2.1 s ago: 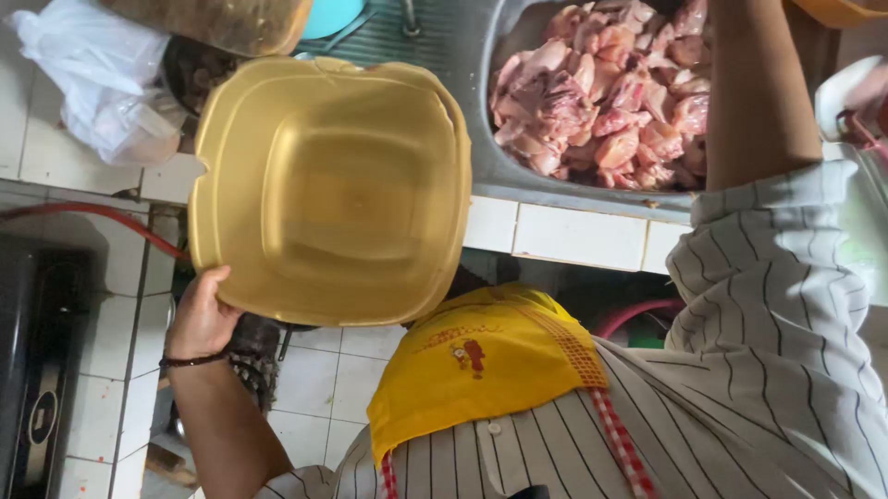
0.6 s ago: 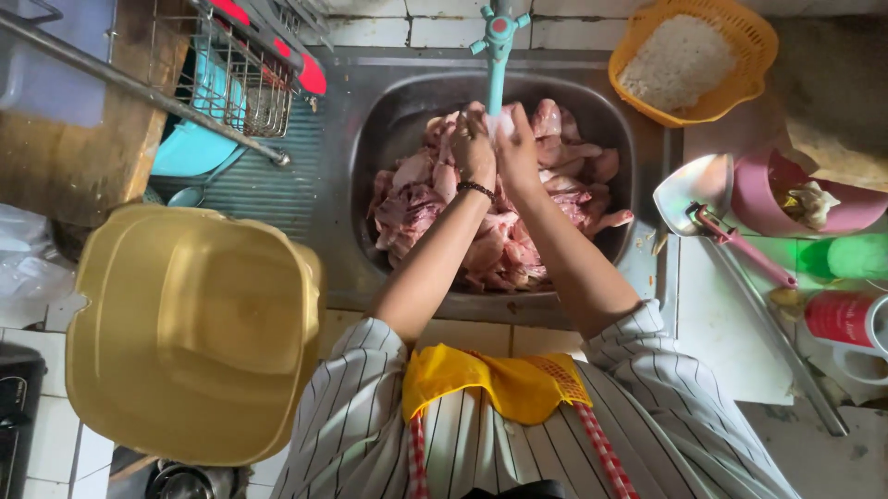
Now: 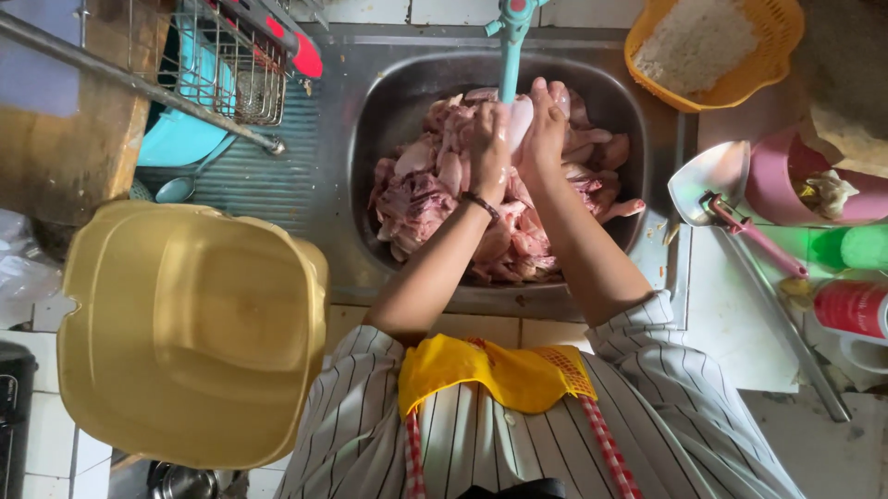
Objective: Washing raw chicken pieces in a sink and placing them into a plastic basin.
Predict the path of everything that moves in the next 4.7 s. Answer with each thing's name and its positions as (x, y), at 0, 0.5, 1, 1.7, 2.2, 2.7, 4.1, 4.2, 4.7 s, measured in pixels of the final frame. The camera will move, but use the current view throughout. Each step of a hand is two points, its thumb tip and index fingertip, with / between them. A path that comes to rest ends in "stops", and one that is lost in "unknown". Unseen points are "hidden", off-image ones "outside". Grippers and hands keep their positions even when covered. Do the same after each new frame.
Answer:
squarish raw chicken piece: (515, 122) (494, 115) (498, 121) (509, 139) (494, 131) (492, 132) (487, 118) (492, 133) (492, 132)
left hand: (502, 109)/(511, 116) (462, 115)/(467, 103) (478, 113)/(476, 108) (500, 125)/(501, 115) (477, 107)/(485, 106) (474, 110)/(479, 121) (467, 109)/(471, 107) (461, 111)/(465, 105) (489, 115)/(482, 119)
right hand: (544, 86)/(528, 89) (520, 97)/(507, 96) (519, 98)/(498, 95) (543, 86)/(542, 95) (503, 117)/(502, 112) (481, 131)/(503, 126) (491, 108)/(491, 108) (524, 90)/(510, 114) (495, 100)/(499, 127)

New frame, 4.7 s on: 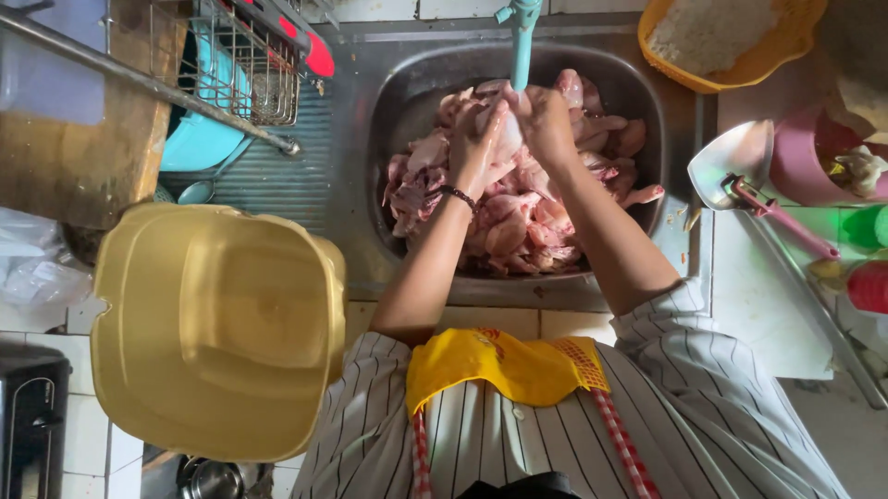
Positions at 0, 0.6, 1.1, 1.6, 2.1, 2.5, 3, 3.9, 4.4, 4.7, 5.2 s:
squarish raw chicken piece: (505, 125) (496, 101) (516, 91) (504, 115) (414, 140) (270, 308) stops
pointed bony raw chicken piece: hidden hidden hidden hidden hidden hidden (521, 114) (477, 130) (499, 120) (494, 126) (495, 130)
left hand: (502, 107)/(495, 112) (507, 121)/(470, 88) (476, 122)/(481, 117) (472, 102)/(489, 98) (417, 159)/(395, 122) (330, 259)/(267, 247) (452, 187)/(425, 159) (436, 114)/(448, 110) (483, 126)/(480, 120) (499, 126)/(475, 111) (491, 138)/(486, 114)
right hand: (507, 91)/(512, 119) (507, 71)/(498, 80) (560, 35)/(553, 67) (543, 83)/(534, 91) (503, 115)/(507, 111) (495, 171)/(470, 149) (515, 99)/(510, 87) (469, 191)/(462, 164) (494, 115)/(514, 108) (505, 124)/(501, 120) (490, 112)/(489, 117)

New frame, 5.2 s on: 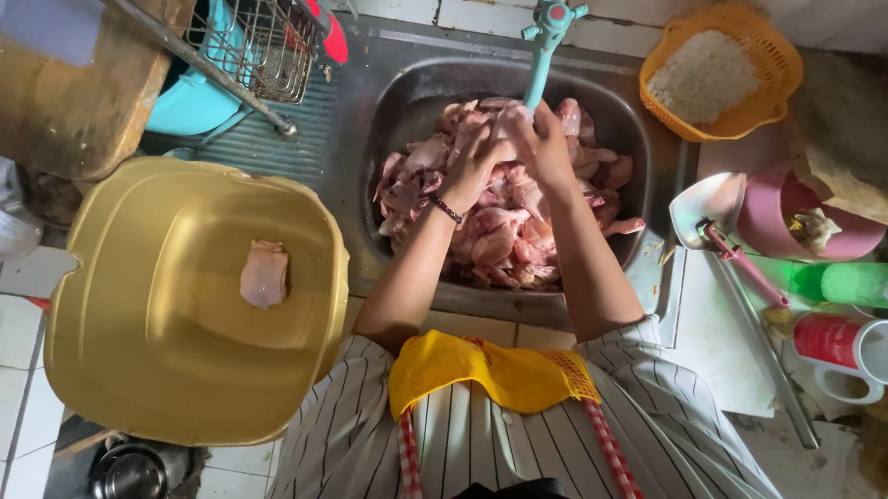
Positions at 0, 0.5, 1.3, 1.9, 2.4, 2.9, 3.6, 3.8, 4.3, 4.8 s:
pointed bony raw chicken piece: (511, 132) (513, 144) (510, 151) (502, 130) (473, 125) (509, 141) (510, 133) (500, 130) (261, 250) (264, 277)
left hand: (504, 139)/(501, 116) (517, 161)/(518, 129) (516, 174)/(511, 139) (521, 159)/(505, 119) (472, 113)/(474, 112) (501, 134)/(510, 124) (529, 170)/(513, 135) (518, 158)/(495, 129) (332, 269)/(231, 254) (406, 332)/(386, 274)
right hand: (511, 111)/(508, 118) (536, 101)/(530, 119) (522, 130)/(539, 133) (504, 113)/(502, 121) (502, 128)/(530, 121) (504, 130)/(508, 115) (509, 122)/(513, 112) (527, 129)/(532, 115) (473, 232)/(462, 210) (489, 272)/(493, 249)

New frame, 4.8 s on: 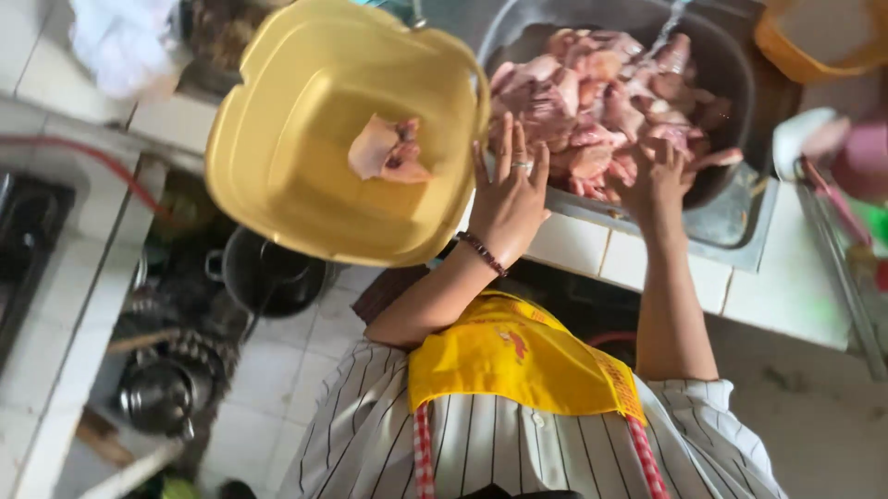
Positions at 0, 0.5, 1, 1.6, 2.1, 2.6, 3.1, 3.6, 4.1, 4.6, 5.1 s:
red striped cloth: hidden hidden hidden hidden outside outside outside outside outside outside (600, 268)
left hand: (544, 210)/(543, 148) (565, 350)/(628, 323) outside outside outside outside outside outside outside outside (468, 149)/(494, 138)
right hand: (610, 182)/(619, 159) (592, 402)/(640, 378) outside outside outside outside outside outside outside outside outside

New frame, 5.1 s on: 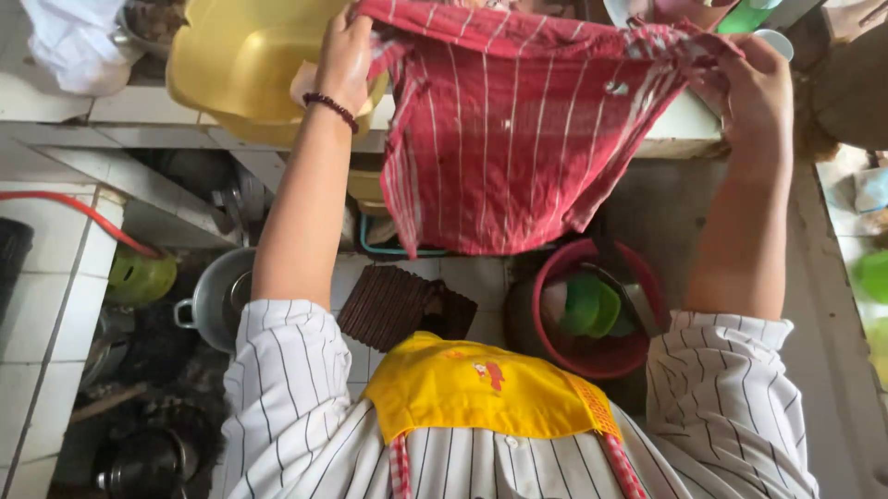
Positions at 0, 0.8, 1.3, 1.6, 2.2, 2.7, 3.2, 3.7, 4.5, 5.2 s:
red striped cloth: (513, 125) (514, 133) (537, 122) (525, 116) stops
raw chicken drumstick: hidden hidden hidden hidden hidden outside (496, 35) (501, 33) (505, 41) (504, 65)
left hand: (368, 17)/(386, 3) (421, 71)/(421, 65) (440, 78)/(448, 60) outside outside outside (500, 0)/(506, 10) outside outside outside/(521, 12)
right hand: (718, 41)/(714, 42) (588, 94)/(587, 80) (605, 16)/(596, 7) (524, 13)/(531, 11) outside outside outside outside outside outside

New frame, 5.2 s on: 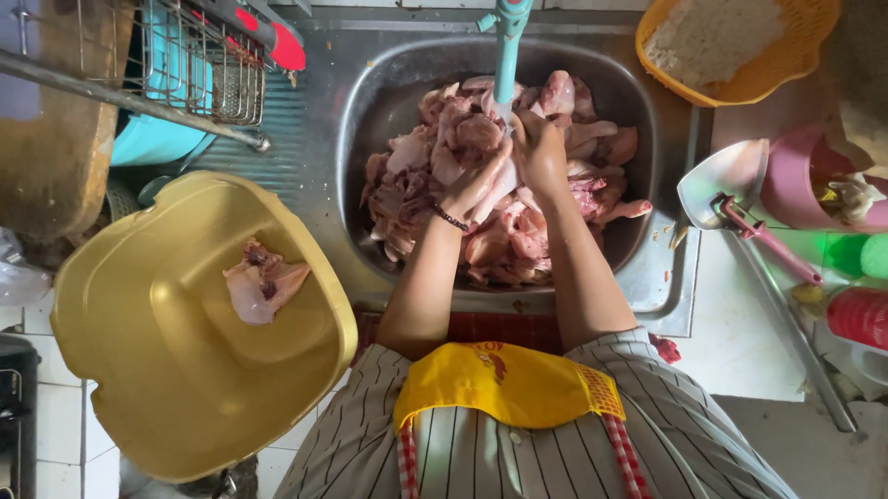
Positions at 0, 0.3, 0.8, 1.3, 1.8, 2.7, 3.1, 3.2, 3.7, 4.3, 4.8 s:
raw chicken drumstick: (498, 180) (497, 138) (516, 144) (522, 157) (442, 109) (271, 337) stops
raw chicken wing: hidden hidden hidden hidden hidden (486, 102) (482, 122) (495, 126) (491, 107) (506, 126) (499, 132)
left hand: (507, 154)/(509, 172) (526, 142)/(506, 125) (515, 164)/(508, 123) (532, 190)/(530, 173) (478, 140)/(465, 117) (487, 136)/(472, 109) (461, 110)/(455, 97) (480, 125)/(474, 116) (491, 134)/(485, 109) (512, 154)/(501, 127) (497, 134)/(499, 146)
right hand: (504, 119)/(507, 139) (524, 114)/(525, 110) (533, 109)/(524, 123) (551, 102)/(525, 127) (492, 121)/(508, 141) (497, 111)/(512, 95) (470, 153)/(479, 104) (483, 123)/(485, 101) (481, 131)/(499, 112) (525, 88)/(512, 113) (513, 97)/(506, 123)

